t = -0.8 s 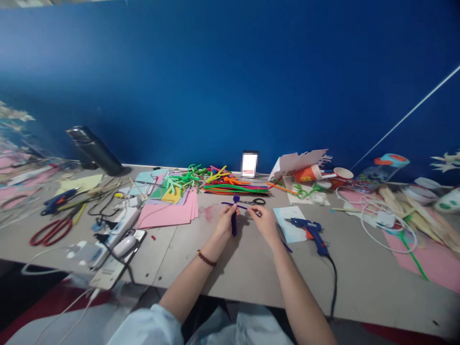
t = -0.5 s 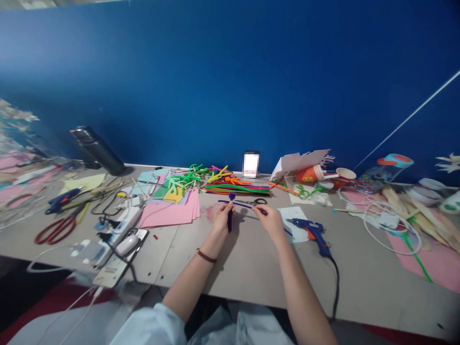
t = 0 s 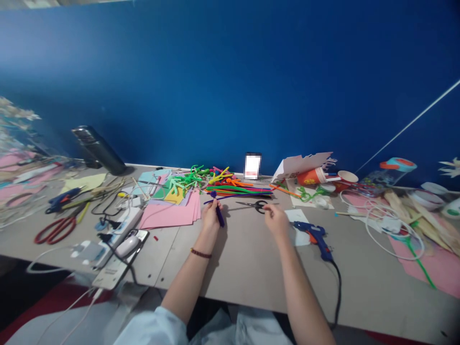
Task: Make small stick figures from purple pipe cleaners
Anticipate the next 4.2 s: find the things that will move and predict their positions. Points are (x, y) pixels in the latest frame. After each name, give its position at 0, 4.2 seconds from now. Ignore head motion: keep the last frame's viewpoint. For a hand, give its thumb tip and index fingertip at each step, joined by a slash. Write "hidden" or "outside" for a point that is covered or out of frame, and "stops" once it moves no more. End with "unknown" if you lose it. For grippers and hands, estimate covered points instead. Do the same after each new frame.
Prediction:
purple pipe cleaner stick figure: (216, 205) (234, 211)
small black-handled scissors: (256, 205) (252, 222)
purple pipe cleaner piece: (247, 196) (271, 206)
left hand: (218, 197)/(218, 202) (235, 205)/(234, 210)
right hand: (271, 211)/(264, 206) (244, 219)/(250, 230)

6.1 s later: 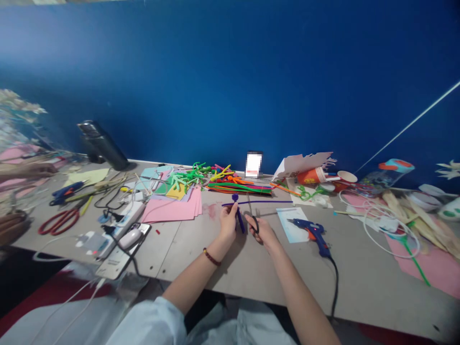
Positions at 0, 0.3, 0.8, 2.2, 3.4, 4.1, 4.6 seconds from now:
right hand: (245, 215)/(250, 227) (243, 217)/(250, 227) (245, 215)/(249, 227) (243, 216)/(249, 228) (245, 216)/(251, 228) (247, 217)/(253, 227) (253, 219)/(259, 227)

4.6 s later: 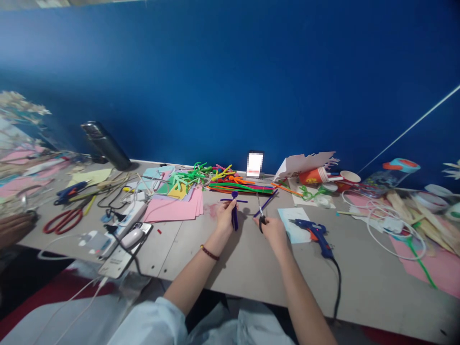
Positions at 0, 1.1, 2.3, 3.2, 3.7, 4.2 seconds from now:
purple pipe cleaner stick figure: (234, 205) (234, 204) (248, 211) stops
small black-handled scissors: (262, 217) (261, 220) (255, 229) stops
left hand: (237, 199)/(234, 203) (235, 198)/(232, 201) (251, 209)/(247, 212) stops
right hand: (254, 219)/(260, 227) (263, 231)/(263, 232) (255, 211)/(253, 211) (258, 212)/(256, 211) (318, 242)/(323, 241) unknown

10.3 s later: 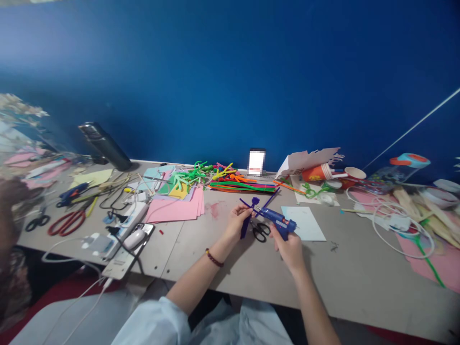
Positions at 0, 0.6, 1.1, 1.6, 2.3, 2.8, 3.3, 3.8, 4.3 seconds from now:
blue hot glue gun: (281, 221) (278, 222) (304, 221) (326, 233) stops
right hand: (271, 226)/(272, 236) (269, 226)/(272, 239) (302, 222)/(295, 230) (329, 226)/(325, 243) (300, 220)/(302, 220) (263, 214)/(260, 215) (265, 212)/(262, 214) (264, 211)/(262, 211) (312, 186)/(310, 176)

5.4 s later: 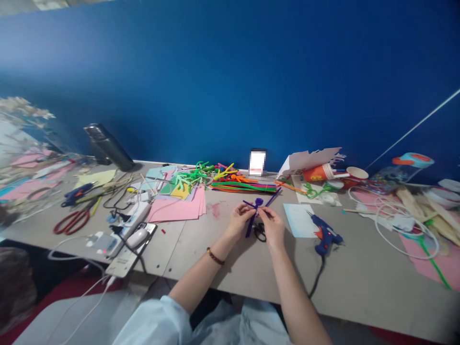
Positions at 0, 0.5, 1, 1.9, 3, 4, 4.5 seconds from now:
right hand: (259, 209)/(259, 209) (271, 207)/(267, 203) (269, 208)/(269, 206) (262, 208)/(262, 208) stops

